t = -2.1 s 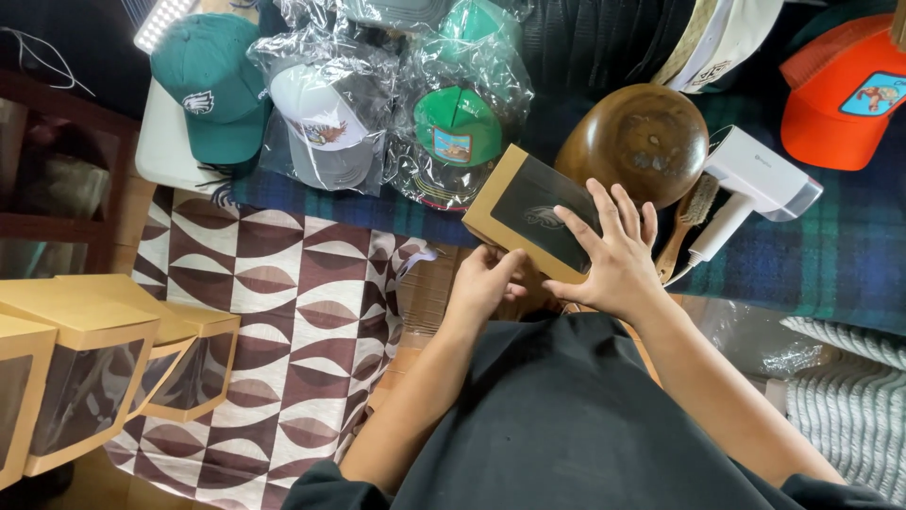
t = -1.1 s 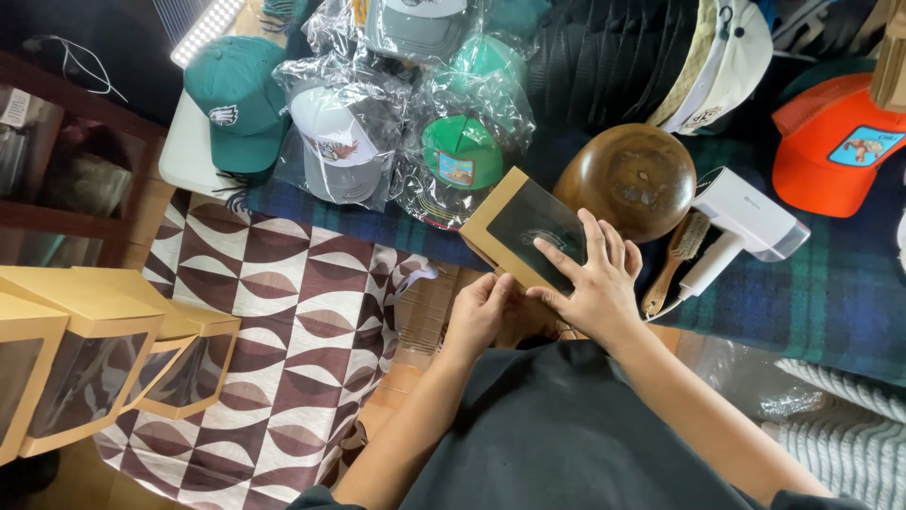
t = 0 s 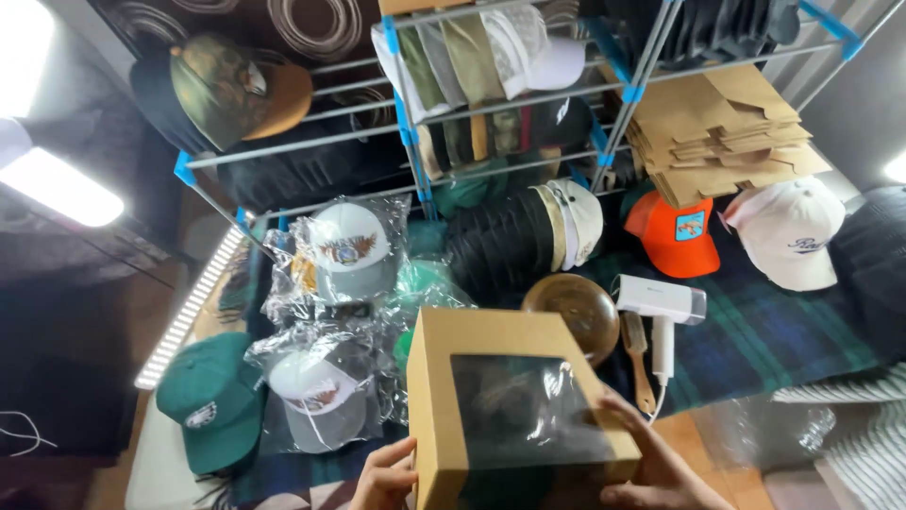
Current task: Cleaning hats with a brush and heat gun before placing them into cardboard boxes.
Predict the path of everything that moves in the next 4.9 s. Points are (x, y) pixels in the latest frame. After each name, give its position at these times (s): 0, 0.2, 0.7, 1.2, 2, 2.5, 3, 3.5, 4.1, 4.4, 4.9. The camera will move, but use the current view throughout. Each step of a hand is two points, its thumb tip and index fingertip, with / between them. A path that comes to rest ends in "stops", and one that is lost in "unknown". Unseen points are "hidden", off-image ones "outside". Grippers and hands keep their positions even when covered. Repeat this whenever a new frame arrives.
cardboard window box with a dark cap inside: (512, 407) (533, 326) outside outside hidden hidden hidden hidden hidden hidden hidden
left hand: (428, 499)/(422, 484) (449, 432)/(427, 400) outside outside (514, 406)/(521, 394) (576, 413)/(576, 390) (500, 453)/(494, 436) (334, 485)/(328, 473) (377, 409)/(376, 384) (452, 377)/(437, 341) (604, 407)/(618, 388)
right hand: (604, 493)/(600, 400) (619, 413)/(653, 324) outside outside (624, 423)/(612, 403) (637, 419)/(624, 410) (525, 420)/(505, 418) (409, 436)/(391, 430) (467, 412)/(456, 399) (553, 428)/(547, 410) (629, 437)/(622, 418)

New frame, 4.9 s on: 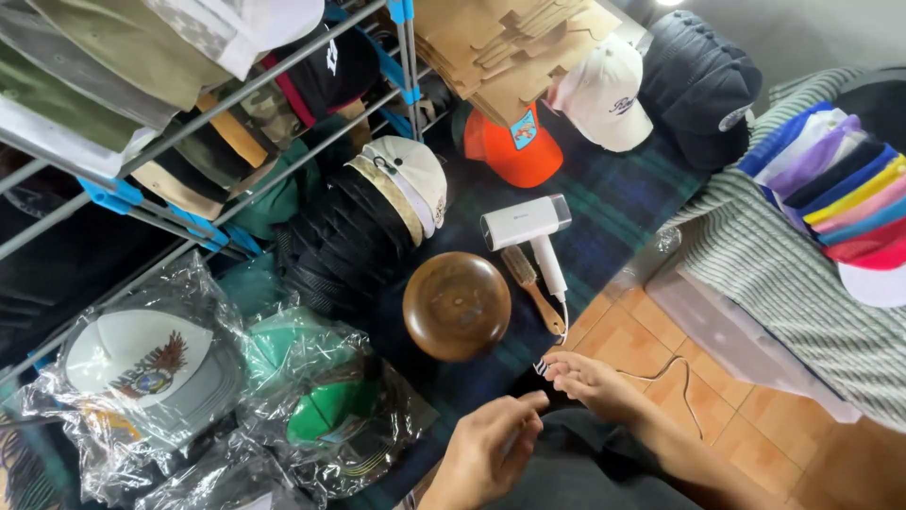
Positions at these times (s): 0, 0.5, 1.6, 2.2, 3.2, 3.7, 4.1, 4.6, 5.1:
white cap with black brim and gold logo: (416, 178) (416, 178) (431, 171) (481, 379) (462, 313) (462, 309) (464, 308) (462, 314) (456, 322)
wooden brush: (532, 288) (532, 288) (532, 288) (532, 288) (532, 288) (532, 288) (532, 288) (532, 288) (517, 272)
left hand: (535, 425)/(539, 393) (528, 320)/(532, 309) (461, 361)/(461, 348) (438, 363)/(437, 345) (424, 249)/(421, 262) (373, 298)/(383, 303) (458, 371)/(437, 369) (452, 368)/(427, 362) (495, 377)/(484, 381)
right hand: (558, 378)/(544, 359) (475, 178)/(466, 174) (507, 172)/(493, 159) (541, 342)/(527, 325) (524, 360)/(528, 363) (554, 324)/(550, 327) (487, 250)/(472, 245) (502, 250)/(484, 241) (523, 309)/(515, 288)

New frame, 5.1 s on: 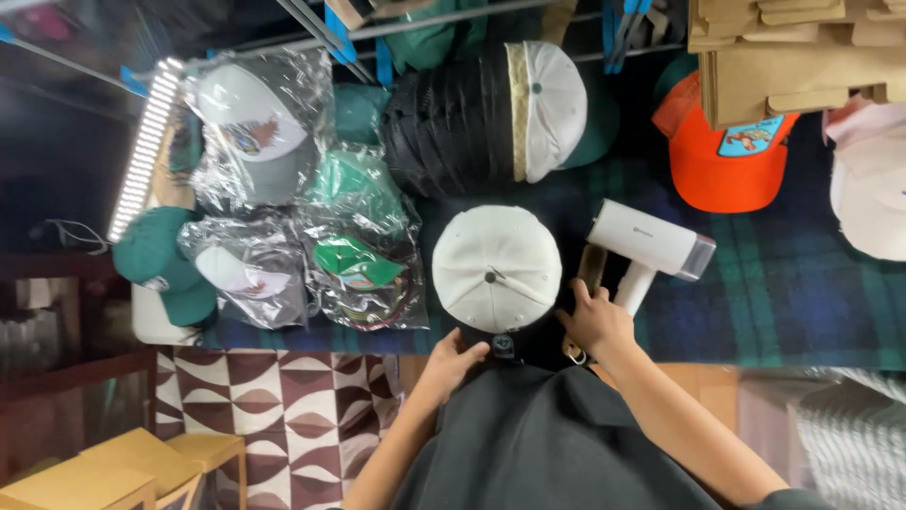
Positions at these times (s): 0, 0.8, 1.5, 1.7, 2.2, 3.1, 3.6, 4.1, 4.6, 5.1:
white cap with black brim and gold logo: (497, 275) (511, 274) (514, 271) (517, 271) (527, 287) (516, 270) (510, 268) (510, 265) (512, 266) (506, 272)
wooden brush: (589, 279) (552, 258) (484, 226) (456, 225) (408, 290) (564, 303) (543, 332) (440, 322) (494, 345) (534, 250)
left hand: (487, 345)/(479, 338) (458, 332)/(460, 310) (471, 318)/(471, 304) (473, 320)/(474, 311) (469, 330)/(469, 316) (461, 317)/(469, 313) (460, 311)/(464, 314) (444, 297)/(468, 307) (456, 320)/(464, 321) (469, 325)/(467, 317)
right hand: (563, 315)/(575, 290) (563, 297)/(567, 266) (520, 257)/(517, 243) (520, 236)/(496, 231) (437, 273)/(455, 260) (562, 335)/(571, 317) (536, 358)/(559, 337) (465, 353)/(458, 341) (519, 382)/(525, 361) (562, 302)/(550, 286)

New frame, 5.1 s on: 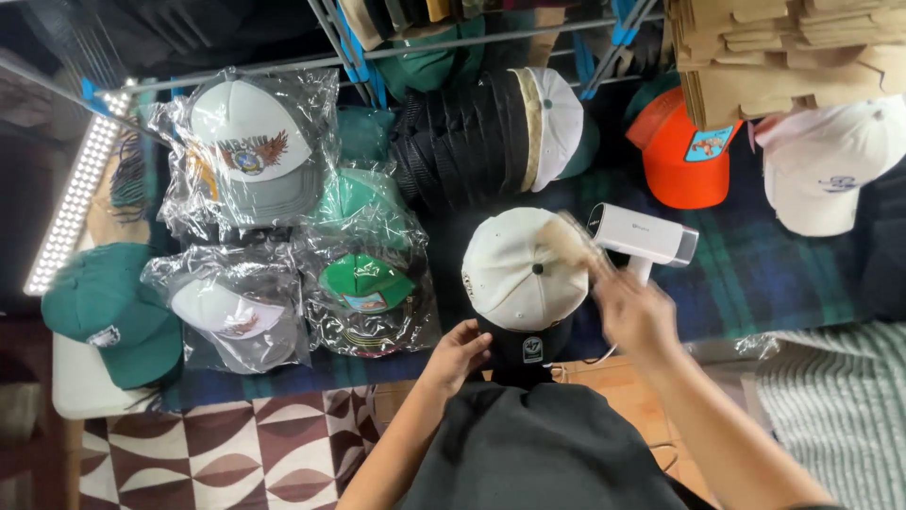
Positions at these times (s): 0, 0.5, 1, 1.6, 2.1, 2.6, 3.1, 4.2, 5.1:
white cap with black brim and gold logo: (525, 278) (526, 288) (523, 271) (524, 274) (527, 278) (530, 279) (530, 279) (527, 261) (498, 278)
wooden brush: (573, 245) (454, 269) (464, 222) (596, 305) (570, 377) (469, 357) (443, 329) (472, 252) (568, 194)
left hand: (489, 336)/(484, 329) (493, 339)/(479, 327) (493, 341)/(478, 327) (491, 344)/(482, 336) (496, 342)/(495, 344) (448, 349)/(488, 344) (460, 354)/(441, 334) (472, 298)/(453, 267) (541, 208)/(546, 200)
right hand: (599, 293)/(583, 280) (510, 253)/(476, 269) (496, 193)/(482, 208) (614, 339)/(614, 310) (577, 418)/(585, 390) (501, 400)/(489, 379) (534, 395)/(522, 363) (551, 300)/(570, 221) (530, 336)/(538, 317)

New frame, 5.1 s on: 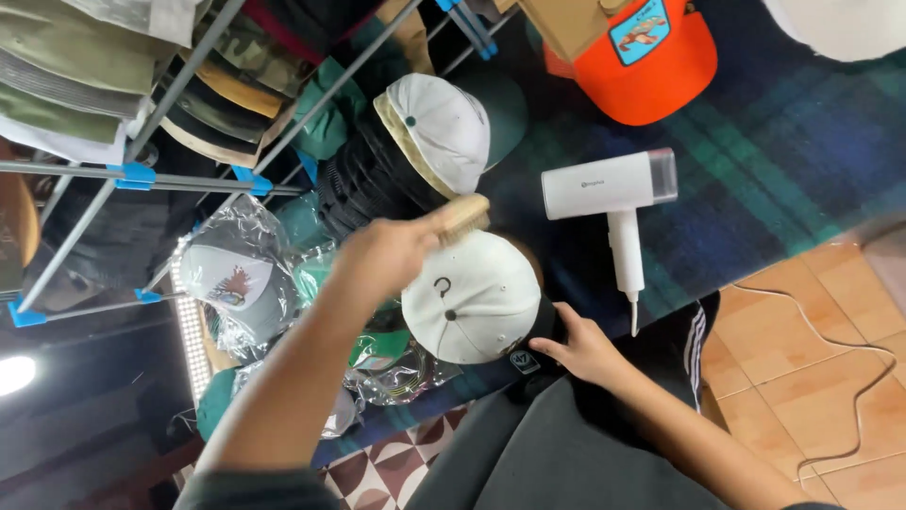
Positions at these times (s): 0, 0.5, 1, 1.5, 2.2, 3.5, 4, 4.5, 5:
white cap with black brim and gold logo: (476, 299) (478, 315) (466, 302) (466, 302) (474, 315) (472, 318) (478, 317) (472, 305) (472, 305)
wooden brush: (457, 220) (543, 246) (546, 315) (463, 318) (467, 374) (615, 290) (543, 434) (612, 324) (582, 266)
left hand: (427, 254)/(440, 236) (512, 253)/(513, 255) (531, 328)/(532, 305) (477, 368)/(459, 338) (499, 395)/(467, 383) (651, 333)/(622, 311) (581, 437)/(550, 442) (635, 350)/(624, 341) (615, 286)/(598, 288)
right hand: (532, 343)/(543, 315) (525, 334)/(540, 311) (590, 218)/(577, 213) (373, 260)/(369, 257) (426, 333)/(405, 317) (413, 319)/(402, 316) (417, 316)/(405, 314) (571, 263)/(572, 276) (622, 224)/(644, 223)

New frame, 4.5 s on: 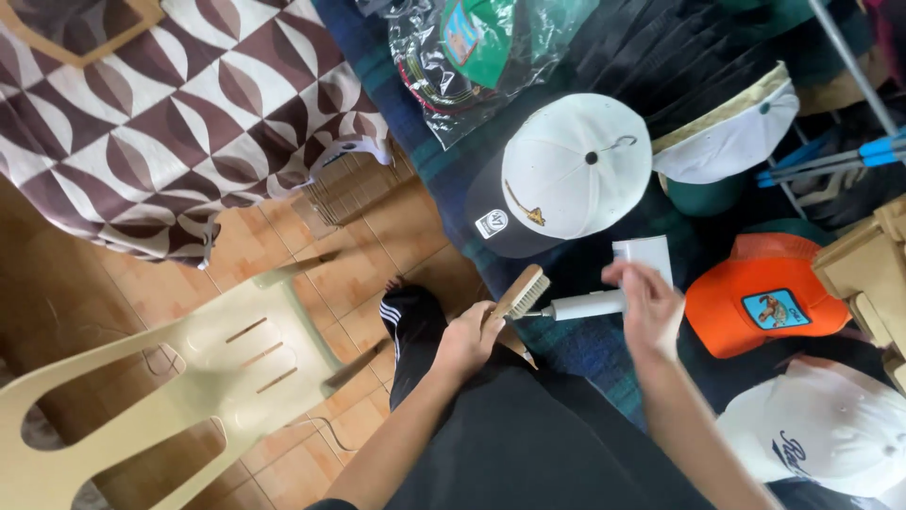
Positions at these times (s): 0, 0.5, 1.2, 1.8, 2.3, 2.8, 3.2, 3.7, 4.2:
wooden brush: (518, 296) (564, 268) (557, 277) stops
white heat gun: (638, 273) (643, 289) (685, 279) (688, 205) (690, 150) (726, 71) (744, 104) (715, 216) (689, 243)
left hand: (504, 318)/(498, 306) (550, 297)/(544, 282) (496, 180)/(511, 167) (558, 153)/(586, 107) (560, 156)/(587, 109) (566, 151)/(588, 101) (574, 147)/(585, 99) stops
right hand: (624, 269)/(607, 269) (601, 299)/(595, 314) (634, 328)/(646, 326) (614, 264)/(664, 275) (637, 225)/(694, 223) (690, 157)/(737, 132) (721, 174)/(744, 160) (677, 261)/(677, 249) (643, 280)/(642, 274)

